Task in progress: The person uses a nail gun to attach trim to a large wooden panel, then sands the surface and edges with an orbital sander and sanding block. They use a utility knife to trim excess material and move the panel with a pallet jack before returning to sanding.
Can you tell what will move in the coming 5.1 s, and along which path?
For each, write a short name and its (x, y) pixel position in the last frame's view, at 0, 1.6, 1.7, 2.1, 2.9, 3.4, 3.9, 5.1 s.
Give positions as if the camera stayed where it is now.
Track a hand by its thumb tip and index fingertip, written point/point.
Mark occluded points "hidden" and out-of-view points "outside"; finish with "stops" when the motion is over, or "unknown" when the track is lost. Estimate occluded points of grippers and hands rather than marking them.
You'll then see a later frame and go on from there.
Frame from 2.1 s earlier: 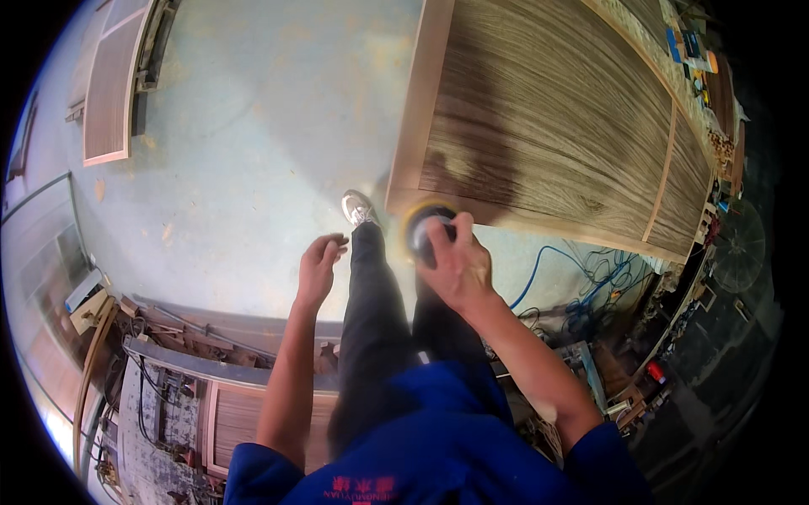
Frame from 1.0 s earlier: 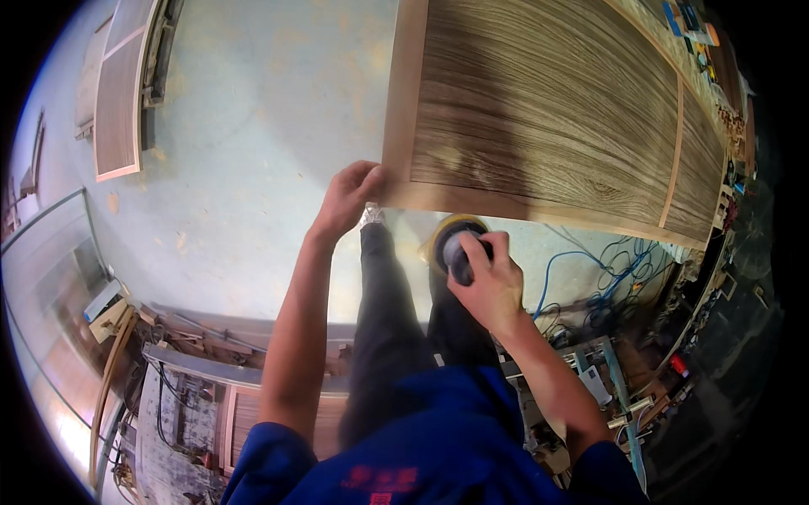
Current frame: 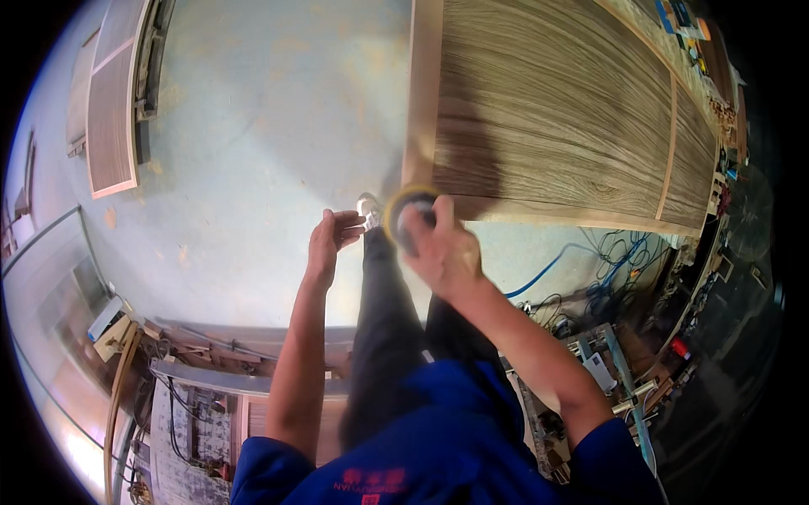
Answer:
orbital sander with yellow pad: (413, 217) (632, 338) (636, 344) (661, 321) (725, 228) (724, 171) hidden hidden
left hand: (327, 207)/(356, 213) (629, 171)/(632, 151) (660, 199)/(663, 185) (684, 229)/(691, 220) (682, 244)/(685, 228) (689, 247)/(687, 232) (713, 197)/(714, 191) (695, 229)/(692, 230)
right hand: (407, 257)/(410, 214) (596, 337)/(604, 329) (605, 343)/(606, 333) (631, 329)/(635, 323) (720, 236)/(723, 226) (724, 175)/(728, 169) (717, 193)/(716, 191) (717, 199)/(717, 195)

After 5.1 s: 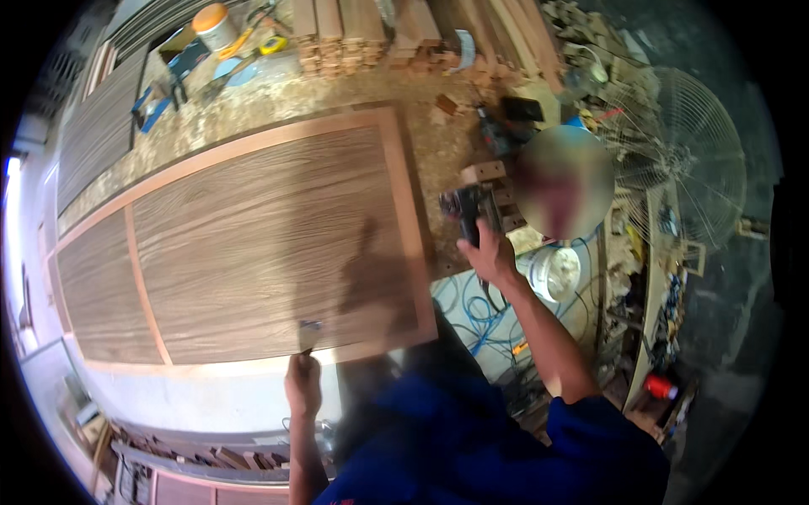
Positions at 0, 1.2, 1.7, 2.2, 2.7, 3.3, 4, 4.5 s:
blue-grey nail gun: (466, 212) (514, 205) stops
wooden-handled scraper knife: (307, 343) (315, 283) (374, 140) (356, 104) (409, 64) (222, 350) (193, 369) (153, 286)
left hand: (315, 360)/(311, 361) (272, 327)/(273, 314) (282, 180)/(270, 151) (293, 175)/(279, 144) (297, 174)/(283, 144) (226, 379)/(225, 375) (192, 359)/(196, 364) (200, 364)/(204, 365)
right hand: (464, 242)/(474, 227) (312, 288)/(297, 280) (360, 145)/(360, 141) (347, 121)/(355, 120) (384, 70)/(387, 75) (216, 353)/(218, 354) (192, 367)/(189, 367) (148, 288)/(147, 281)

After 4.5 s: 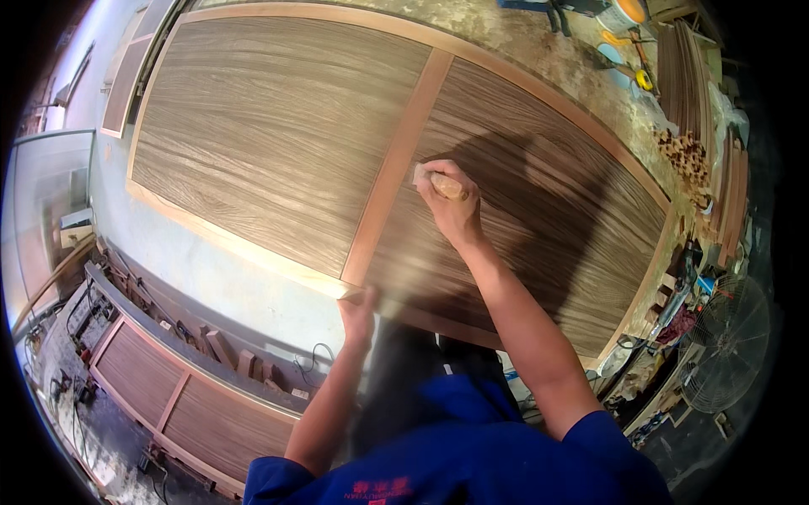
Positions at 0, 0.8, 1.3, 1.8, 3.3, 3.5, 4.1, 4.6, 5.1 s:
wooden-handled scraper knife: (439, 182) (422, 179) (427, 184) (454, 133) (655, 254) (656, 255) (659, 194) (688, 207) (685, 261)
left hand: (374, 290)/(370, 289) (378, 288)/(369, 290) (378, 290)/(377, 304) (374, 296)/(366, 298) (605, 187)/(615, 158) (605, 187)/(616, 159) unknown
right hand: (423, 177)/(429, 168) (406, 174)/(416, 172) (409, 177)/(418, 177) (447, 137)/(450, 136) (652, 248)/(653, 253) (651, 250)/(652, 254) (658, 203)/(656, 198) (684, 207)/(682, 207) (679, 258)/(681, 254)

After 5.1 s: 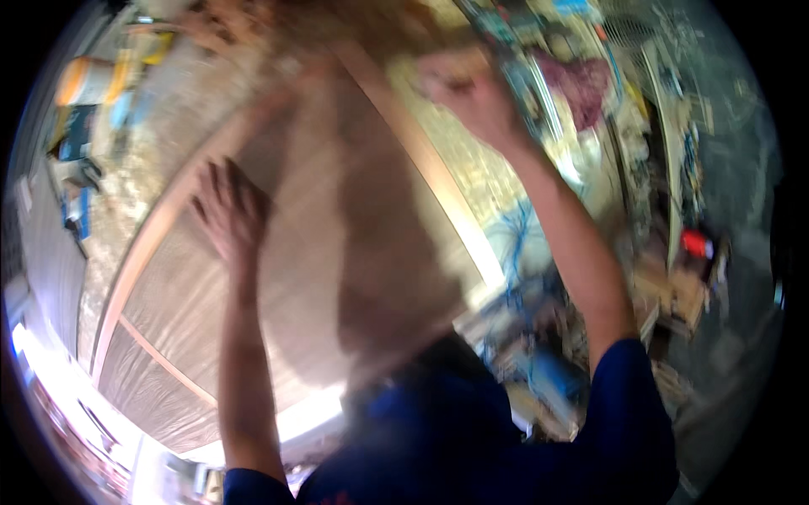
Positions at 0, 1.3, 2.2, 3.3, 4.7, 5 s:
wooden-handled scraper knife: (449, 69) (426, 121) (234, 293) (466, 231) (477, 225) (480, 223)
left hand: (245, 185)/(224, 158) (237, 205)/(216, 168) (180, 314)/(151, 301) (251, 188)/(216, 166) (250, 191)/(217, 167) (253, 189)/(221, 162)
right hand: (429, 85)/(427, 73) (407, 121)/(403, 111) (231, 296)/(225, 282) (457, 226)/(453, 220) (459, 221)/(466, 221) (462, 219)/(470, 220)

